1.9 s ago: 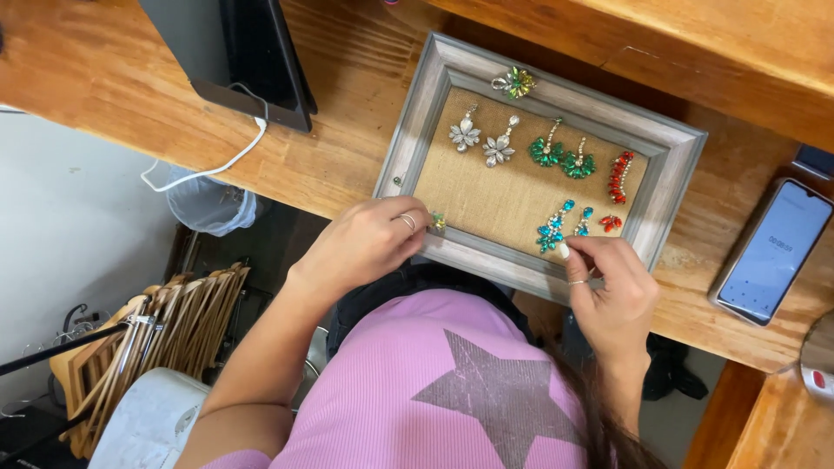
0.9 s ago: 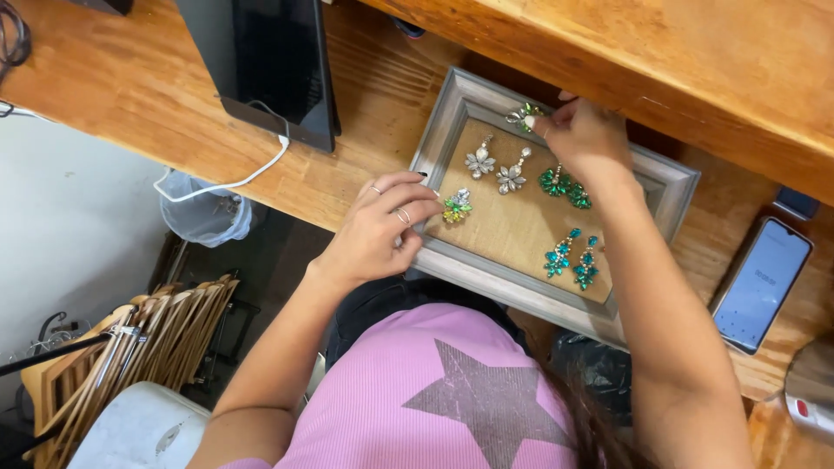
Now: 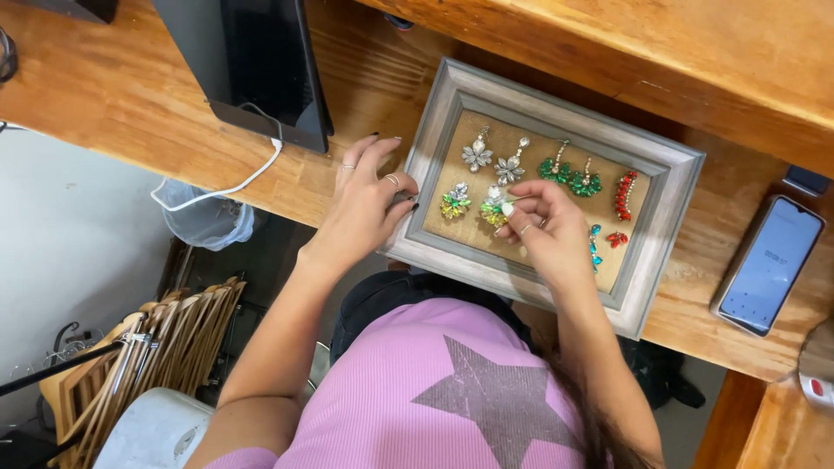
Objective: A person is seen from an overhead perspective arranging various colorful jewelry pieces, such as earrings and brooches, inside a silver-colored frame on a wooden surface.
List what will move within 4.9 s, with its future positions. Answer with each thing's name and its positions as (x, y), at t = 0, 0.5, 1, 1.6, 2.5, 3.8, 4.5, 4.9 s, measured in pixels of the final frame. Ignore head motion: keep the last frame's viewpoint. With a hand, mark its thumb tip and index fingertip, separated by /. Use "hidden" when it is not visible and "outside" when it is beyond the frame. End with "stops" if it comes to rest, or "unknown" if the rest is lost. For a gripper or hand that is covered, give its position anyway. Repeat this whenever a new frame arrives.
left hand: (407, 201)/(409, 191) (406, 204)/(407, 194) (405, 198)/(406, 196) (504, 253)/(510, 248) (481, 246)/(489, 229) (499, 269)/(499, 215) (462, 220)/(463, 201) (454, 230)/(465, 188)
right hand: (513, 212)/(516, 191) (508, 219)/(503, 201) (506, 220)/(515, 197) (501, 260)/(502, 241) (579, 207)/(587, 201) (549, 252)/(562, 233) (573, 252)/(576, 250) (517, 241)/(525, 228)

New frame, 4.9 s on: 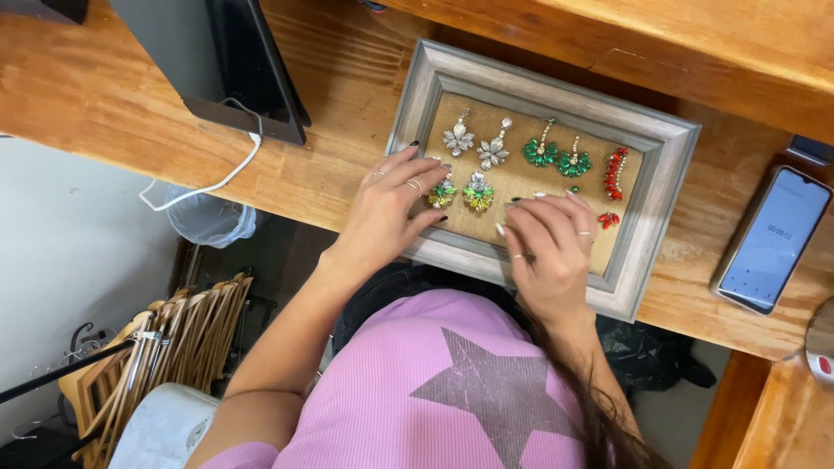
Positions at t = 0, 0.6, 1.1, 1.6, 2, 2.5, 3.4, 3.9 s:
yellow-green crystal earring: (442, 191) (445, 194) (418, 221) (415, 242) stops
yellow-green crystal earring: (478, 193) (484, 184) (454, 253) (463, 255) stops
teal drop earring: (555, 220) (555, 220) (555, 220) (547, 222) (528, 226) (502, 262) (537, 273) (542, 282)
teal drop earring: (579, 227) (579, 227) (579, 227) (579, 227) (579, 227) (579, 227) (579, 263) (591, 289)
left hand: (439, 217)/(448, 173) (443, 215)/(456, 178) (409, 237)/(435, 207) (402, 254)/(435, 239) (405, 258)/(434, 240) (434, 262)/(455, 235) (526, 264)/(521, 261) (527, 277)/(520, 272)
right hand: (501, 225)/(509, 212) (490, 201)/(484, 184) (475, 259)/(460, 255) (558, 216)/(573, 213) (526, 234)/(531, 228) (509, 267)/(505, 265) (572, 268)/(576, 259) (559, 289)/(554, 281)

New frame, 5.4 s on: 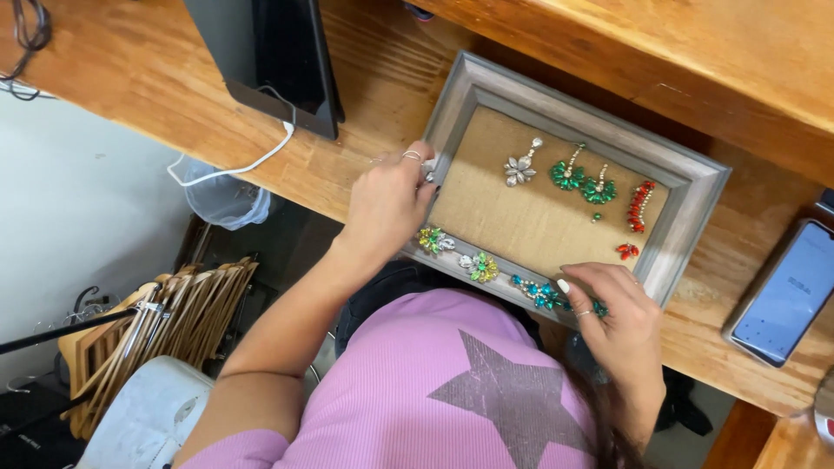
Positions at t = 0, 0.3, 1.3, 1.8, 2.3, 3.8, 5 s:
silver flower earring: (429, 171) (433, 170) (434, 200) stops
silver flower earring: (520, 167) (520, 167) (443, 149) (453, 149) stops
green fan earring: (567, 173) (567, 173) (567, 173) (567, 173) (567, 173) (567, 173) (540, 214)
long curved red earring: (640, 206) (640, 206) (640, 206) (640, 206) (640, 206) (691, 230) (693, 227)
small red earring: (627, 250) (627, 250) (627, 250) (627, 250) (619, 253) (657, 282) (657, 282)
left hand: (426, 188)/(427, 161) (444, 187)/(433, 154) (438, 130)/(459, 118) (473, 158)/(482, 152) (498, 210)/(509, 210) (540, 200)/(553, 178) (557, 182)/(566, 168)
right hand: (571, 285)/(566, 275) (576, 293)/(572, 281) (593, 288)/(587, 284) (643, 272)/(658, 259) (618, 259)/(630, 255) (700, 243)/(697, 236) (625, 191)/(632, 184)

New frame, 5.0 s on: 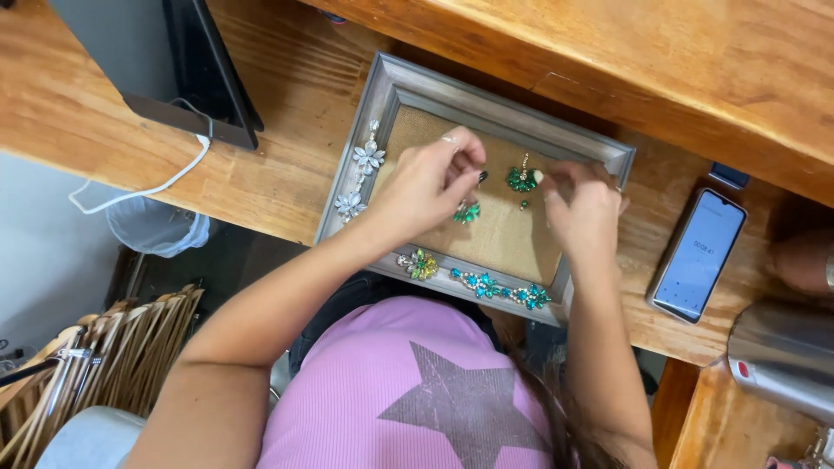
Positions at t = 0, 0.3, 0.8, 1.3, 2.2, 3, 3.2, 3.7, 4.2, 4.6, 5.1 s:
silver flower earring: (369, 154) (369, 154) (369, 154) (369, 154) (369, 154) (369, 154) (369, 154) (382, 150) (416, 179) (418, 159) (416, 159)
green fan earring: (465, 210) (400, 235) (389, 228) (430, 187) (456, 119) stops
green fan earring: (521, 179) (513, 179) (513, 205) (533, 200) (514, 128) stops
tiny green stud earring: (524, 205) (524, 205) (524, 205) (524, 205) (524, 205) (548, 136) stops
left hand: (477, 177)/(483, 163) (400, 205)/(397, 174) (381, 201)/(381, 167) (422, 159)/(433, 145) (435, 101)/(457, 92) (376, 199)/(378, 186) (352, 183)/(356, 164) (381, 142)/(370, 132) (421, 161)/(417, 155) (418, 142)/(418, 134) (415, 138)/(413, 135)
right hand: (545, 180)/(551, 173) (513, 176)/(524, 167) (521, 198)/(528, 191) (540, 190)/(547, 178) (527, 178)/(530, 169) (557, 137)/(562, 129) (562, 133)/(561, 126) (594, 218)/(592, 213) (570, 257)/(567, 248) (549, 264)/(549, 257) (542, 266)/(542, 257)

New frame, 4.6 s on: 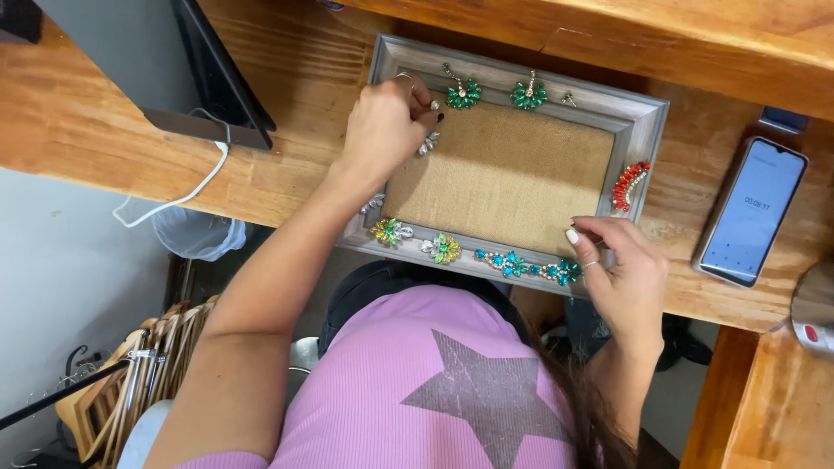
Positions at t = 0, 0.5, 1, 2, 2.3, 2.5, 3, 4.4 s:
silver flower earring: (374, 201) (374, 201) (374, 201) (406, 191) (456, 151) hidden hidden hidden
left hand: (428, 121)/(427, 113) (424, 118)/(422, 114) (387, 130)/(371, 126) (418, 175)/(413, 158) (458, 131)/(458, 119) (460, 126)/(452, 115) (436, 134)/(440, 145) (446, 119)/(456, 126)
right hand: (576, 234)/(575, 227) (568, 236)/(567, 228) (561, 234)/(560, 227) (541, 239)/(540, 228) (542, 241)/(540, 230) (544, 244)/(541, 231) (548, 244)/(543, 233) (485, 261)/(486, 249)

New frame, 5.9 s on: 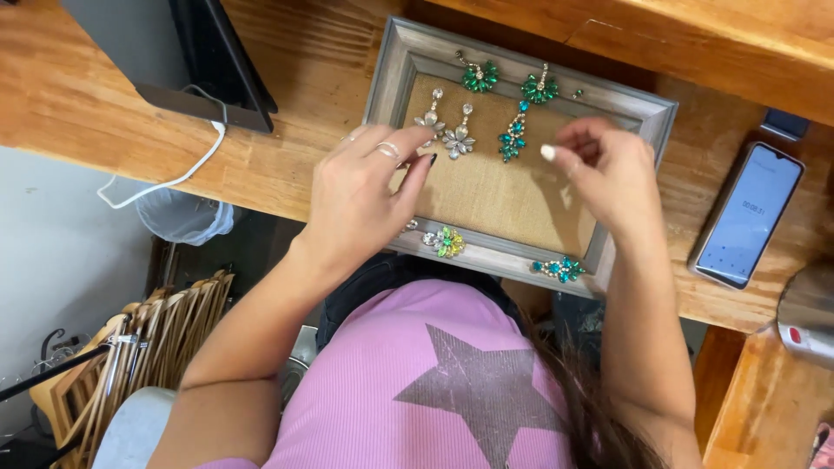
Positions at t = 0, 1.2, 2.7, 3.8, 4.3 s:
yellow-green crystal earring: (410, 225) (386, 219) (411, 196) (430, 183) (435, 168)
yellow-green crystal earring: (444, 241) (444, 241) (456, 203) (449, 187) (451, 186)
teal drop earring: (559, 270) (549, 143) stops
left hand: (424, 155)/(435, 137) (400, 214)/(408, 190) (400, 201)/(430, 170) (393, 194)/(450, 156) (400, 186)/(438, 169)
right hand: (553, 162)/(554, 147) (557, 122)/(563, 106) (474, 202)/(472, 192) (463, 173)/(458, 162) (627, 195)/(642, 201)

